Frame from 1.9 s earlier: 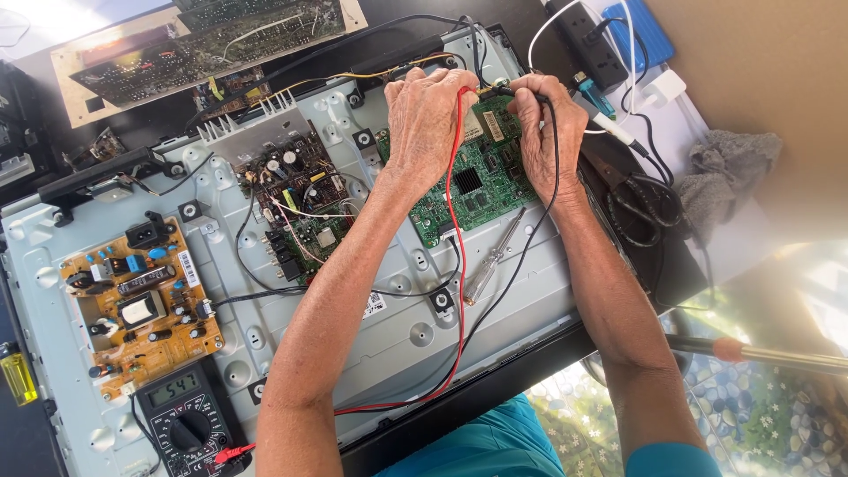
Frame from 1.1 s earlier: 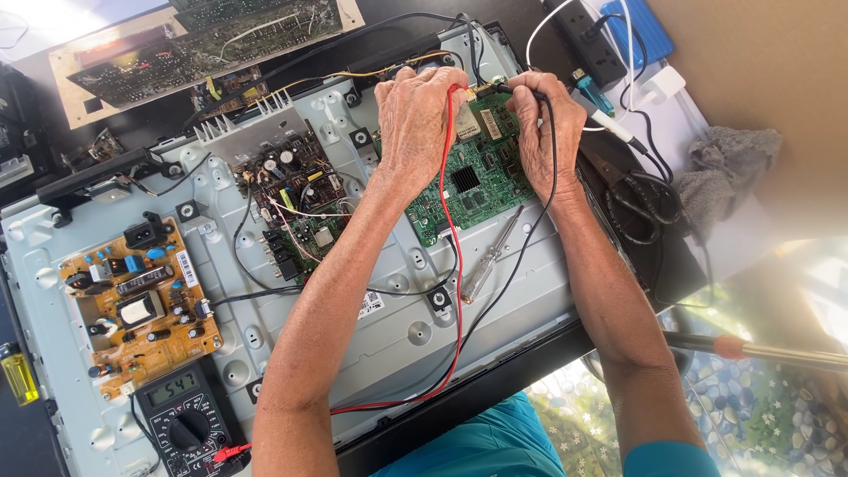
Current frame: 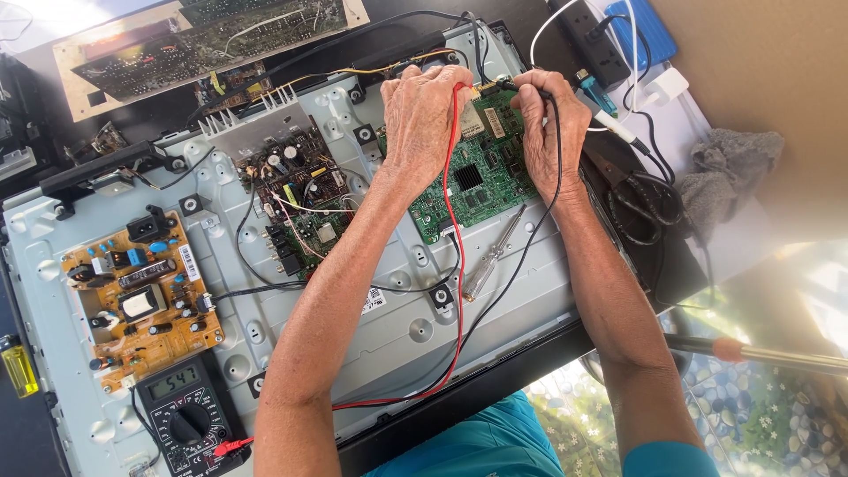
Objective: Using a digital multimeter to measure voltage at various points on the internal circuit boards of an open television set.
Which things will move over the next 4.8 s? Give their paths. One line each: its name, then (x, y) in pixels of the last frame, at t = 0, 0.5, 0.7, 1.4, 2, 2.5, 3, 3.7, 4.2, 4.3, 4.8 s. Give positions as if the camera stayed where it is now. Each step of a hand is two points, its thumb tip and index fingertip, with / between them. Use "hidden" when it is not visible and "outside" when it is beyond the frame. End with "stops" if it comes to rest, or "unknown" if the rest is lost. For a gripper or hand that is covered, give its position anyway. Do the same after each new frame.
red multimeter probe: (458, 86) (458, 87) (458, 87) (458, 87) (458, 89) (460, 91) (491, 90) (360, 324) (207, 401) (194, 406) (173, 434)
black multimeter probe: (511, 86) (511, 87) (513, 87) (511, 87) (509, 88) (511, 91) (573, 98) (482, 258) (481, 257) stops
left hand: (474, 91)/(471, 93) (473, 94)/(472, 91) (472, 94)/(473, 93) (472, 96)/(472, 92) (472, 97)/(472, 92) (472, 99)/(471, 93) (481, 96)/(479, 118) (333, 381)/(343, 348) (176, 466)/(185, 423) (165, 475)/(166, 437) (169, 475)/(155, 467)
right hand: (526, 85)/(516, 83) (527, 86)/(517, 83) (530, 84)/(518, 81) (523, 87)/(514, 85) (520, 88)/(510, 84) (522, 89)/(513, 84) (611, 113)/(593, 97) (498, 271)/(487, 258) (492, 264)/(482, 253) (491, 263)/(483, 254) (492, 251)/(481, 249)

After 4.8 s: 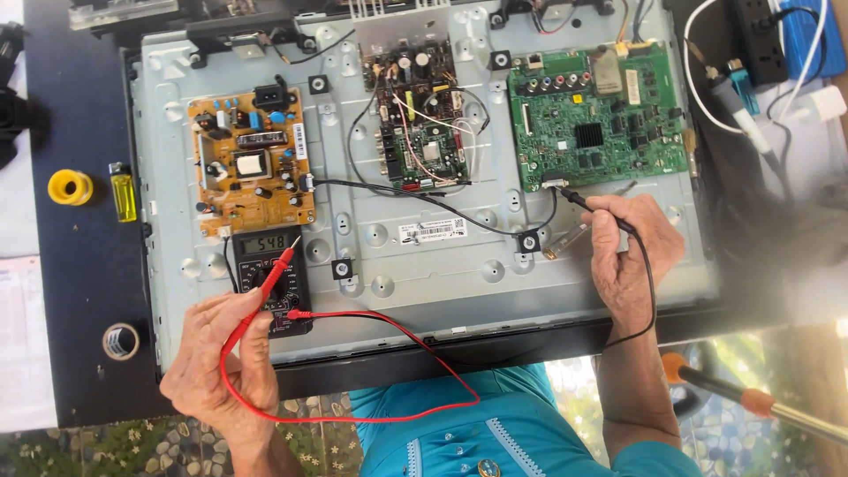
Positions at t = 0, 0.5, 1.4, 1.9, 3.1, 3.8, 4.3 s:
red multimeter probe: (274, 276) (250, 262) (299, 206) (306, 201) (296, 201) (316, 206) (329, 195)
left hand: (265, 309)/(255, 297) (248, 279)/(240, 273) (304, 226)/(298, 215) (318, 228)/(310, 209) (298, 227)/(293, 208) (354, 224)/(328, 202) (378, 215)/(342, 189)
right hand: (606, 206)/(591, 202) (606, 205)/(589, 206) (609, 207)/(595, 204) (602, 209)/(589, 202) (594, 206)/(582, 204) (621, 209)/(605, 210) (621, 208)/(608, 207)

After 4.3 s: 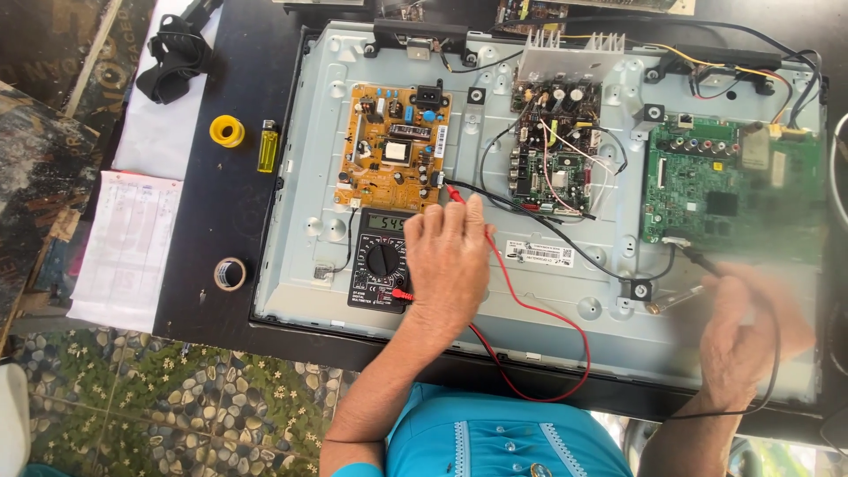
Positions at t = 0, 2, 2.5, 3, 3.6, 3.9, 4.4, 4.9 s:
red multimeter probe: (456, 197) (368, 215) (402, 190) (405, 186) (406, 186) (409, 188) (409, 189) (329, 251)
black multimeter probe: (709, 266) (710, 255) (721, 268) (716, 267) (724, 281) (716, 285) (714, 270) hidden
left hand: (493, 227)/(472, 196) (353, 230)/(353, 216) (388, 199)/(391, 186) (390, 196)/(394, 183) (389, 193)/(393, 185) (387, 198)/(390, 185) (391, 197)/(394, 189) (303, 295)/(308, 264)
right hand: (734, 284)/(715, 279) (733, 295)/(687, 291) (773, 301)/(738, 280) (768, 303)/(732, 277) (768, 310)/(744, 288) (754, 301)/(722, 283) (737, 276)/(709, 264) (486, 225)/(463, 218)

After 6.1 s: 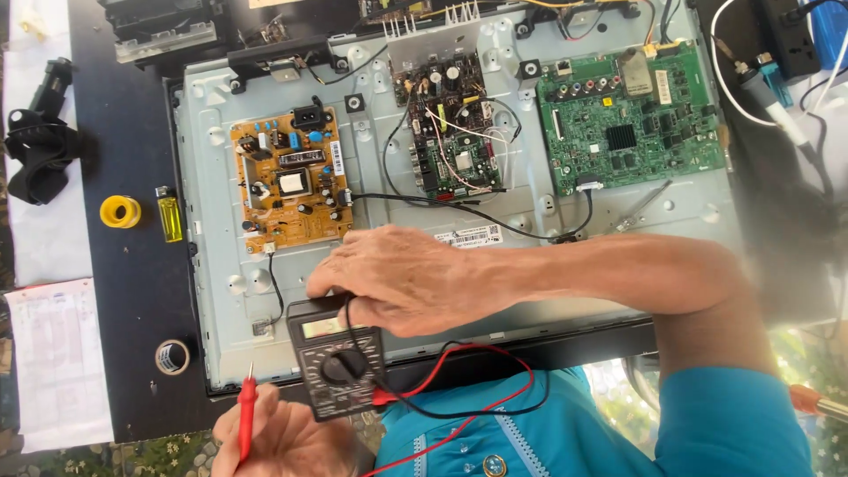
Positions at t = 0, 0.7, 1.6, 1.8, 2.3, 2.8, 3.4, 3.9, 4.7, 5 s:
red multimeter probe: (246, 416) (346, 325) (339, 291) (340, 287) (322, 278) (303, 269) (313, 257) (328, 234) (337, 226) (337, 229)
black multimeter probe: hidden hidden (648, 189) (648, 222) (643, 255) (635, 218) (619, 217) stops
black digital multimeter: (339, 358) (456, 192) (451, 213) stops
left hand: (240, 472)/(238, 423) (334, 356)/(325, 348) (318, 326)/(315, 314) (322, 318)/(313, 308) (313, 293)/(292, 287) (289, 290)/(283, 281) (302, 278)/(302, 263) (325, 248)/(325, 238) (336, 251)/(334, 237) (338, 253)/(336, 238)
right hand: (343, 310)/(325, 299) (465, 146)/(446, 136) (699, 228)/(667, 215) (710, 273)/(673, 256) (672, 261)/(669, 251) (648, 222)/(647, 218) (639, 222)/(639, 219) (645, 222)/(638, 217) (640, 227)/(635, 221) (641, 230)/(637, 220)

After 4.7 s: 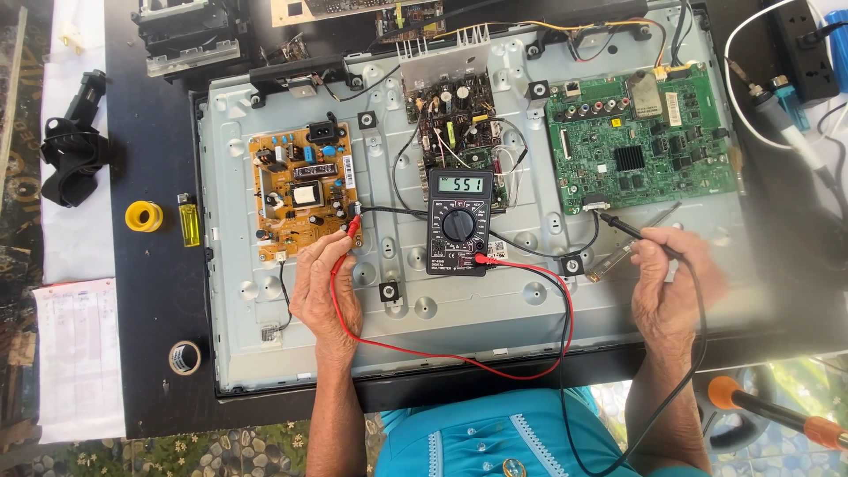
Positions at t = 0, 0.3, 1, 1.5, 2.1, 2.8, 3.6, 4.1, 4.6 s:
black multimeter probe: (629, 229) (628, 230) (635, 225) (642, 221) (642, 222) (647, 225) (642, 217) (647, 223) (646, 226)
right hand: (652, 240)/(647, 234) (653, 243)/(649, 233) (671, 238)/(657, 236) (673, 232)/(667, 222) (674, 234)/(667, 222) (678, 233)/(671, 222) (681, 226)/(669, 228) (681, 234)/(677, 235) (671, 235)/(663, 231)

